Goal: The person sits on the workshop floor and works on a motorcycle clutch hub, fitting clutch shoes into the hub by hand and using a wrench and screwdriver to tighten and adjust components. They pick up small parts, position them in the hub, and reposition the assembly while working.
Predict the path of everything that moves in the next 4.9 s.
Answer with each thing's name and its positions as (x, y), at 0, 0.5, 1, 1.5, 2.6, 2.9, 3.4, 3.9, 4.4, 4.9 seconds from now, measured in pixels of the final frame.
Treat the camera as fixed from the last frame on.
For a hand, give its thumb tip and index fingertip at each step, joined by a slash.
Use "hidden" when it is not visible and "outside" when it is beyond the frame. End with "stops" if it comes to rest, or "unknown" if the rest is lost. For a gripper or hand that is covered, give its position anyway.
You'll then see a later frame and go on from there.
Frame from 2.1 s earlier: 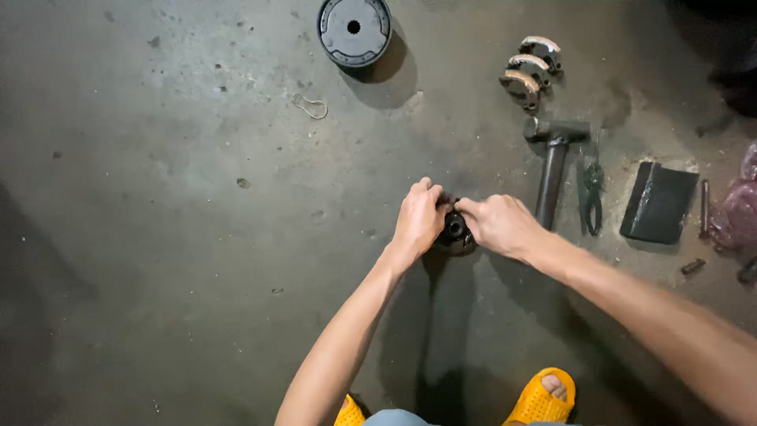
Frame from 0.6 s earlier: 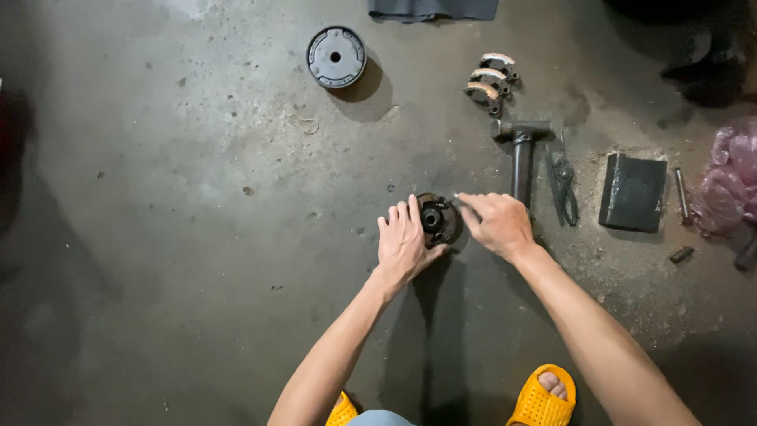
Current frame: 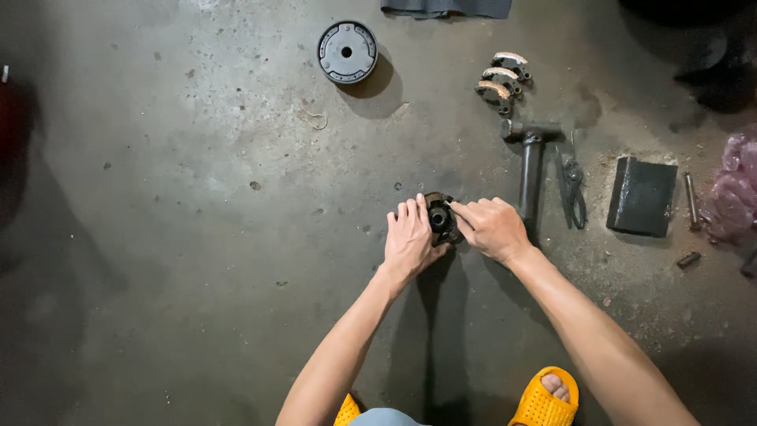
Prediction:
black-handled screwdriver: (475, 218) hidden hidden hidden (485, 200) (473, 213) (467, 206) (475, 195) (482, 185) (490, 174)
left hand: (444, 250)/(418, 198) (450, 231)/(426, 204) (436, 212)/(430, 209) (438, 208)/(435, 209) (446, 228)/(424, 173) (442, 241)/(423, 186) (449, 237)/(420, 190) (438, 196)/(430, 201) (435, 195)/(433, 198) (433, 206)/(432, 207)
right hand: (459, 213)/(454, 204) (460, 212)/(451, 204) (451, 217)/(450, 214) (460, 189)/(457, 188) (466, 190)/(463, 178) (458, 206)/(453, 199) (450, 201)/(444, 192) (453, 208)/(447, 202) (459, 199)/(459, 204) (508, 154)/(531, 140)

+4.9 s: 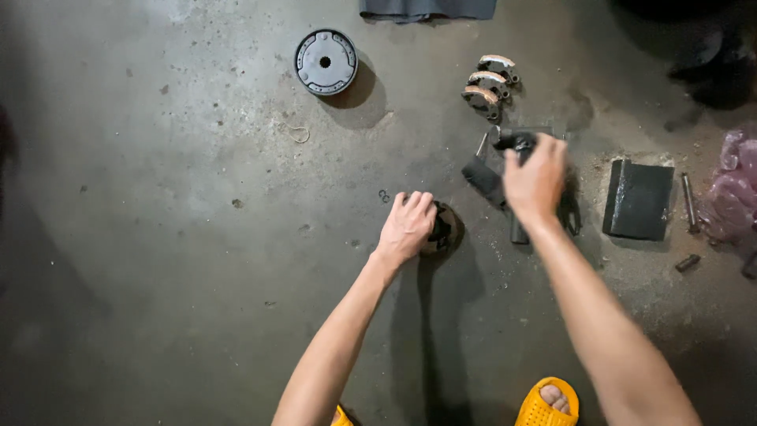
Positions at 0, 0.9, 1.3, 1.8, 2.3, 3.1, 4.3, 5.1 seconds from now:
black clutch hub plate: (435, 227) (430, 222) (424, 222) (425, 221) (423, 219) (417, 221) (418, 225) (415, 227)
ring of worn clutch shoes: (436, 228) (431, 225) (425, 224) (428, 222) (423, 220) (417, 221) (419, 227) (413, 231)
metal hammer: (522, 173) (473, 237) (451, 248) (464, 299) (451, 306) (451, 306) (446, 311) (437, 264)
left hand: (429, 212)/(429, 213) (440, 252)/(417, 194) (441, 251)/(410, 192) (432, 251)/(411, 198) (384, 237)/(387, 231) (391, 231)/(392, 236) (427, 253)/(396, 200) (436, 253)/(397, 200)
right hand: (507, 156)/(531, 140) (475, 259)/(479, 226) (453, 266)/(455, 230) (475, 317)/(464, 285) (448, 253)/(448, 242) (425, 202)/(424, 193) (465, 319)/(452, 299) (438, 279)/(433, 238)

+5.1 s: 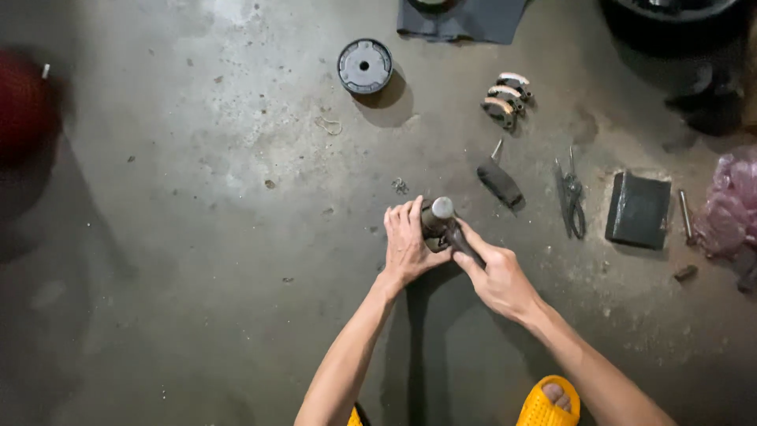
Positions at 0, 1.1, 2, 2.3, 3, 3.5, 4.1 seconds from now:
ring of worn clutch shoes: (432, 226) (437, 229) (358, 232) (351, 232) stops
metal hammer: (458, 239) (459, 244) (527, 188) stops
left hand: (452, 248)/(420, 194) (456, 253)/(424, 200) (376, 252)/(338, 207) (408, 244)/(406, 221) (434, 241)/(432, 231) (429, 233)/(427, 227) (429, 238)/(429, 223)
right hand: (458, 255)/(454, 220) (463, 266)/(461, 234) (519, 205)/(531, 179) (468, 230)/(465, 220) (451, 262)/(448, 258) (438, 250)/(440, 244) (445, 241)/(444, 236)

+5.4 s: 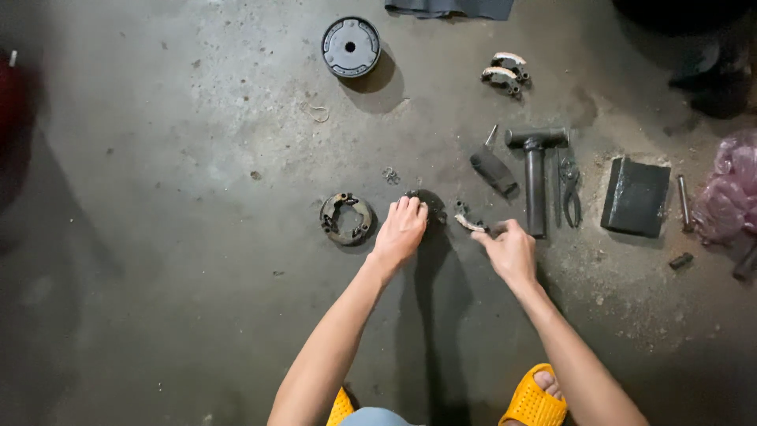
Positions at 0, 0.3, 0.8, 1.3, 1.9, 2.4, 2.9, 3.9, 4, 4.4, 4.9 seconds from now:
curved clutch shoe: (470, 221) (460, 222) (445, 229) (444, 227) (446, 222) (453, 220) (452, 222) (425, 249) (421, 246) (404, 232) (382, 214)
curved clutch shoe: (502, 79) (502, 79) (502, 79) (502, 79) (502, 79) (477, 91) (453, 109) (448, 220) (442, 221) (439, 238) (439, 228)
curved clutch shoe: (510, 64) (510, 64) (510, 64) (510, 64) (510, 64) (510, 64) (510, 64) (510, 64) (510, 64) (510, 64) (466, 83)
right hand: (478, 232)/(498, 231) (458, 229)/(457, 205) (442, 240)/(443, 215) (440, 242)/(442, 216) (445, 239)/(443, 219) (473, 92)/(489, 90) (441, 128)/(449, 104) (446, 235)/(449, 203) (446, 241)/(444, 208) (479, 156)/(484, 150) (479, 98)/(491, 69)

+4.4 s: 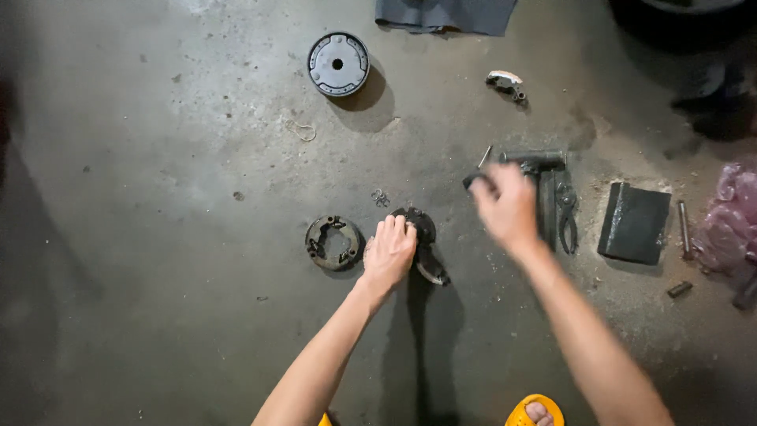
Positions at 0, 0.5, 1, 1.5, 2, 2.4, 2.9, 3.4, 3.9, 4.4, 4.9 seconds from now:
black clutch hub plate: (412, 231) (409, 232) (411, 234) (413, 243) (413, 244) (413, 245) (418, 247) (420, 229) (421, 231) (423, 233) (429, 240)
curved clutch shoe: (394, 266) (370, 251) (371, 251) (370, 243) (368, 245) (371, 245) (374, 245) hidden hidden hidden hidden
curved clutch shoe: (432, 270) (430, 261) (432, 269) (413, 293) (411, 296) (414, 295) (416, 295) hidden hidden hidden (439, 285)
curved clutch shoe: (506, 84) (460, 101) (439, 157) (442, 251) (440, 248) (436, 247) (450, 245) (464, 243) (443, 220) (441, 220) (433, 221)
left hand: (411, 234)/(406, 228) (408, 236)/(406, 226) (409, 238)/(408, 227) (415, 246)/(416, 236) (416, 248)/(417, 239) (417, 246)/(419, 237) (418, 246)/(420, 239) (428, 243)/(408, 214) (423, 245)/(410, 208) (424, 246)/(410, 211) (406, 268)/(426, 217)
right hand: (474, 183)/(480, 177) (474, 119)/(487, 88) (428, 168)/(435, 143) (444, 264)/(434, 234) (440, 260)/(437, 231) (439, 261)/(437, 232) (492, 215)/(490, 192) (463, 250)/(479, 222) (460, 219)/(456, 204) (449, 222)/(439, 212) (432, 299)/(444, 260)

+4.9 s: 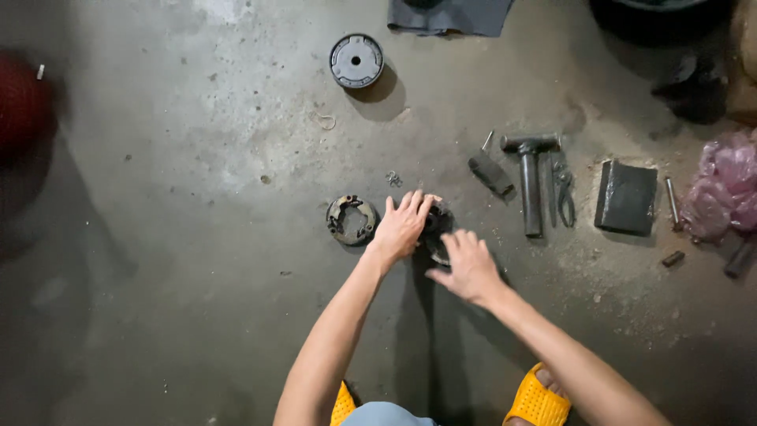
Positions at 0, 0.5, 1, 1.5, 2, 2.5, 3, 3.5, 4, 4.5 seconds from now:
black clutch hub plate: (431, 220) (431, 210) (433, 211) (444, 231) (443, 251) (450, 247) stops
curved clutch shoe: (440, 256) (452, 208) hidden hidden hidden hidden hidden hidden hidden hidden
curved clutch shoe: (434, 201) (422, 189) hidden hidden hidden hidden hidden hidden hidden hidden
left hand: (410, 247)/(428, 197) (423, 236)/(414, 191) (415, 241)/(447, 190) (457, 271)/(443, 188) (462, 301)/(446, 211) (459, 305)/(427, 195) (461, 298)/(440, 200) (464, 304)/(424, 197) (453, 302)/(435, 201) (464, 293)/(443, 199)
right hand: (434, 274)/(444, 238) (460, 219)/(457, 203) (461, 220)/(454, 206) (454, 272)/(454, 197) (459, 281)/(456, 201) (458, 290)/(459, 195) (446, 297)/(454, 194) (454, 281)/(449, 197) (439, 299)/(446, 201) (448, 294)/(451, 200)

